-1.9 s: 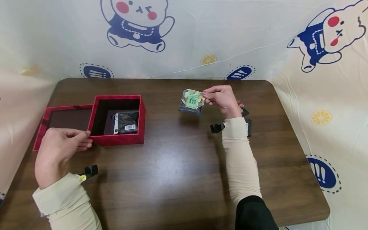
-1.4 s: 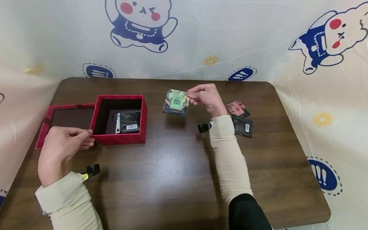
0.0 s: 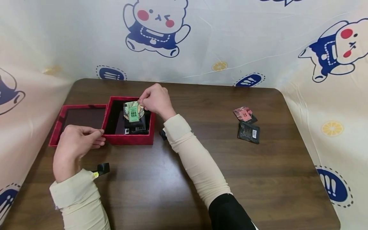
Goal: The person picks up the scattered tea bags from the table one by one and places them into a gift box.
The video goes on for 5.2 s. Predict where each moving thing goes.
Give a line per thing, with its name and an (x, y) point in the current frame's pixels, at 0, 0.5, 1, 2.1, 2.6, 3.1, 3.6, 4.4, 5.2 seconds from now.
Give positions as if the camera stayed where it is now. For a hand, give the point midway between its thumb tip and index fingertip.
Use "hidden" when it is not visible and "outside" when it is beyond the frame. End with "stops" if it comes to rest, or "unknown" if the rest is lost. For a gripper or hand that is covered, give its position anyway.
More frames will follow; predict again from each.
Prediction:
green-labeled tea bag: (134, 114) (136, 116) (137, 122) stops
black tea bag with barcode: (248, 132) (248, 132) (248, 132) (248, 132) (248, 132) (248, 132) (248, 132) (253, 132) (258, 131)
right hand: (134, 101) (130, 104) (132, 102) (200, 104) (227, 108) (261, 117) (255, 128) (255, 129) (260, 128)

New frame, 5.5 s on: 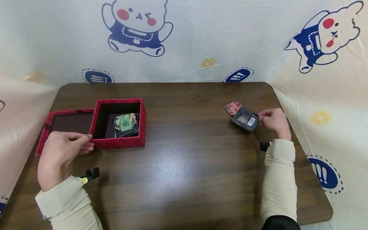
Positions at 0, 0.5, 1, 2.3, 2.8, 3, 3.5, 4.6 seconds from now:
black tea bag with barcode: (246, 119) (240, 109) (222, 107) (163, 101) (143, 105) (129, 110) (121, 117) (128, 126)
right hand: (255, 117) (250, 108) (230, 105) (172, 98) (153, 100) (140, 104) (125, 107) (140, 100)

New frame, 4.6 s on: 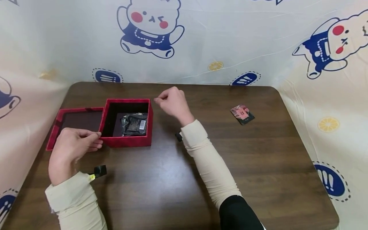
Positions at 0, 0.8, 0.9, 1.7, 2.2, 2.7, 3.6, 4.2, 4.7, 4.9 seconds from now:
pink-labeled tea bag: (242, 114) (242, 114) (242, 114) (242, 114) (242, 114) (242, 114) (243, 114) (245, 110) (247, 98) (239, 97)
right hand: (149, 100) (199, 98) (207, 98) (253, 100) (254, 105) (249, 116) (249, 118) (254, 113) (255, 102) (247, 101)

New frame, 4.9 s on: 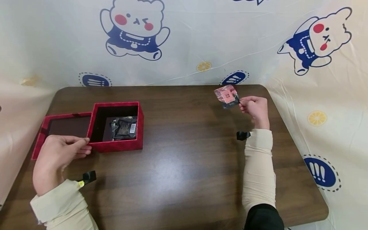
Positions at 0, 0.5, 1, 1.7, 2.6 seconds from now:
pink-labeled tea bag: (227, 96) (207, 93) (183, 94) (132, 105) (120, 120)
right hand: (235, 100) (216, 95) (193, 96) (146, 102) (130, 113)

